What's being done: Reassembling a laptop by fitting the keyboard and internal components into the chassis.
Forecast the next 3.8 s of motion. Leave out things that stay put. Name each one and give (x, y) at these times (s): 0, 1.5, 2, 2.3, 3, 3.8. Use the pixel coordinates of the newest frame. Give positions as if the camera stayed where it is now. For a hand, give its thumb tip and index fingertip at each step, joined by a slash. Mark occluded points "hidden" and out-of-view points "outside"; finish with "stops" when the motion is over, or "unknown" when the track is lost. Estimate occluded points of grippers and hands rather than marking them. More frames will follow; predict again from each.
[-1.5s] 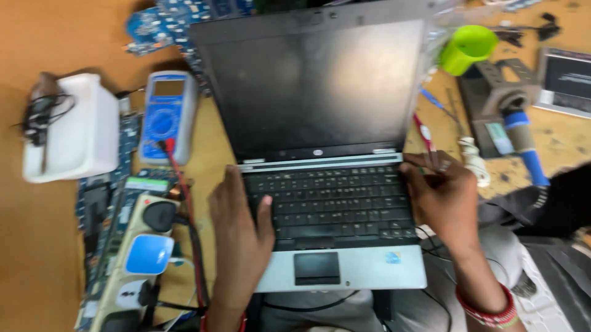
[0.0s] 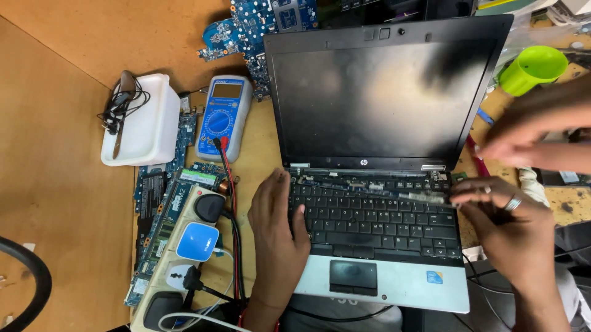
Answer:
long narrow switch cover strip with circuit board: (371, 189) (354, 197) stops
left hand: (300, 207)/(286, 173) (395, 275)/(393, 242) (402, 277)/(394, 227) (401, 278)/(392, 228) (396, 274)/(384, 222) (388, 262)/(382, 216)
right hand: (455, 205)/(454, 199) (577, 262)/(546, 245) (450, 302)/(446, 279) (471, 280)/(457, 286) (463, 281)/(432, 268) (466, 266)/(455, 278)

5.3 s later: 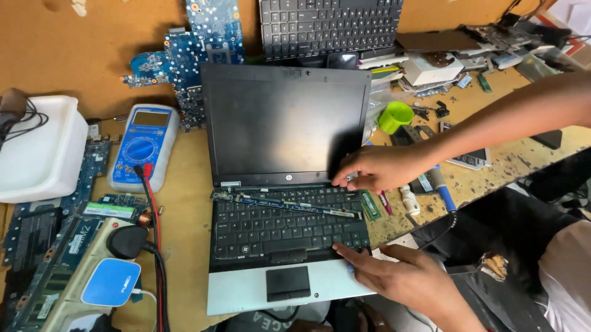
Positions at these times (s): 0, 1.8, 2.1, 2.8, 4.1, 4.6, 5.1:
long narrow switch cover strip with circuit board: (287, 206) (287, 206) (287, 206) (287, 206) (287, 206) (290, 206) (302, 208)
right hand: (383, 241)/(334, 249) (380, 275)/(352, 260) (520, 252)/(497, 255) (401, 307)/(405, 293) (380, 233)/(352, 197) (379, 234)/(349, 198) (396, 227)/(379, 215)

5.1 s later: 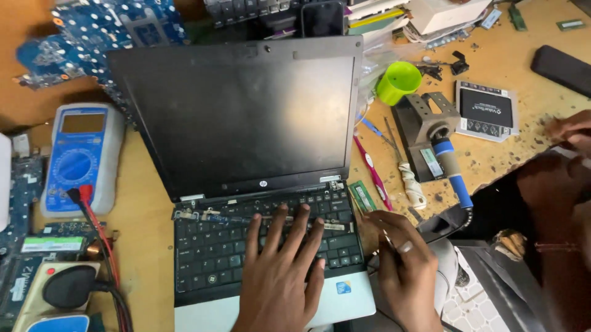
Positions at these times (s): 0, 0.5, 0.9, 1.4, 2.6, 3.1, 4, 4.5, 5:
long narrow switch cover strip with circuit board: (263, 221) (277, 218) (268, 215) (261, 217) (257, 188) (256, 189) (256, 210) (252, 216) (250, 233)
metal tweezers: (389, 240) (381, 243) (356, 224) (353, 222) (356, 220) hidden hidden (352, 228) (353, 225)
left hand: (326, 260)/(322, 220) (326, 260)/(330, 216) (327, 260)/(327, 215) (326, 262)/(325, 213) (343, 249)/(327, 213) (343, 248)/(327, 211) (347, 270)/(324, 215) (297, 253)/(273, 216) (297, 257)/(274, 216)
right hand: (382, 235)/(362, 220) (373, 241)/(366, 217) (371, 239)/(345, 195) (369, 235)/(342, 191) (368, 219)/(342, 187) (367, 221)/(340, 189) (364, 234)/(332, 196) (371, 235)/(336, 195) (369, 229)/(336, 192)

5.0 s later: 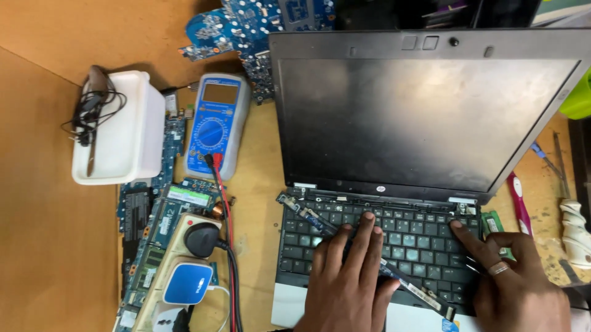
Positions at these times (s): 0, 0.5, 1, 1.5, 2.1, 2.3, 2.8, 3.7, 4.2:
long narrow switch cover strip with circuit board: (366, 255) (360, 261) (352, 239) (366, 205) (364, 204) (366, 202) (359, 195) (362, 199) (357, 211)
metal tweezers: (474, 265) (439, 303) hidden hidden (403, 218) (400, 218) (400, 194) (403, 197) (398, 226)
left hand: (400, 283)/(381, 231) (364, 281)/(358, 239) (302, 267)/(285, 227) (323, 264)/(305, 221) (318, 259)/(306, 220) (320, 260)/(308, 220) (319, 259)/(303, 216) (310, 256)/(293, 218) (316, 259)/(294, 217)
right hand: (495, 277)/(460, 221) (432, 281)/(422, 253) (399, 279)/(392, 268) (439, 224)/(418, 208) (411, 222)/(407, 201) (411, 223)/(406, 204) (412, 198)/(414, 194) (410, 205)/(412, 203) (407, 224)/(403, 221)

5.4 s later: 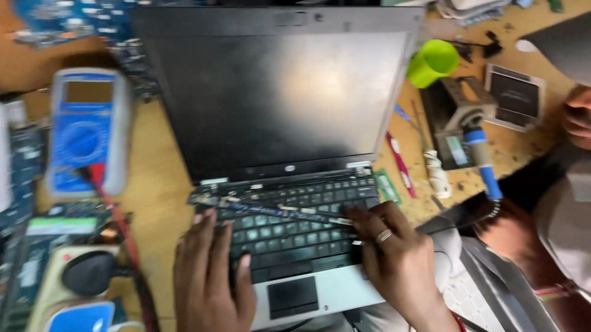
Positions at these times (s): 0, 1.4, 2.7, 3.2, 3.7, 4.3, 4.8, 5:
long narrow switch cover strip with circuit board: (280, 211) (288, 217) (283, 213) (278, 222) (292, 227) (290, 226) (297, 227) (299, 233)
metal tweezers: (357, 242) (363, 239) (355, 256) (358, 283) hidden hidden hidden hidden
left hand: (246, 259)/(228, 223) (279, 261)/(265, 214) (255, 258)/(237, 223) (266, 252)/(235, 218) (271, 256)/(254, 224) (326, 270)/(318, 223) (328, 271)/(318, 226) (294, 274)/(284, 243)
right hand: (363, 227)/(351, 209) (382, 229)/(345, 195) (336, 231)/(333, 210) (346, 247)/(333, 237) (415, 258)/(414, 253) (405, 275)/(391, 272) (408, 279)/(390, 270) (406, 266)/(398, 266)

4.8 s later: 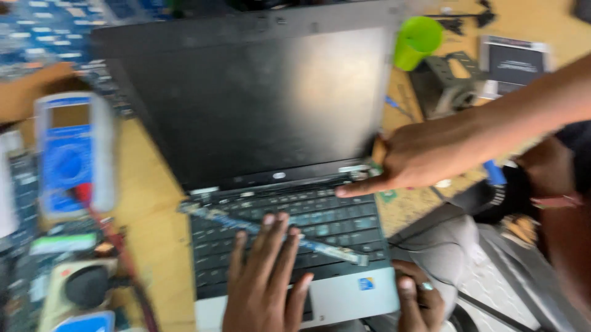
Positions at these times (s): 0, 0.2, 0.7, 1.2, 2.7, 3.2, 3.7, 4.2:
long narrow switch cover strip with circuit board: (275, 234) (273, 239) (281, 233) (291, 222) (253, 267) (249, 265) (248, 270) (249, 272)
metal tweezers: hidden hidden (345, 289) (362, 275) (291, 263) (287, 259) (289, 254) (267, 251)
left hand: (310, 277)/(296, 232) (265, 285)/(256, 253) (216, 273)/(201, 233) (225, 280)/(200, 232) (255, 283)/(241, 214) (250, 271)/(240, 212) (244, 276)/(236, 221) (200, 316)/(165, 290)
right hand: (405, 278)/(388, 269) (409, 263)/(402, 263) (329, 263)/(323, 236) (353, 259)/(345, 239) (306, 229)/(261, 207) (309, 224)/(259, 205) (312, 233)/(259, 205) (256, 243)/(243, 214)

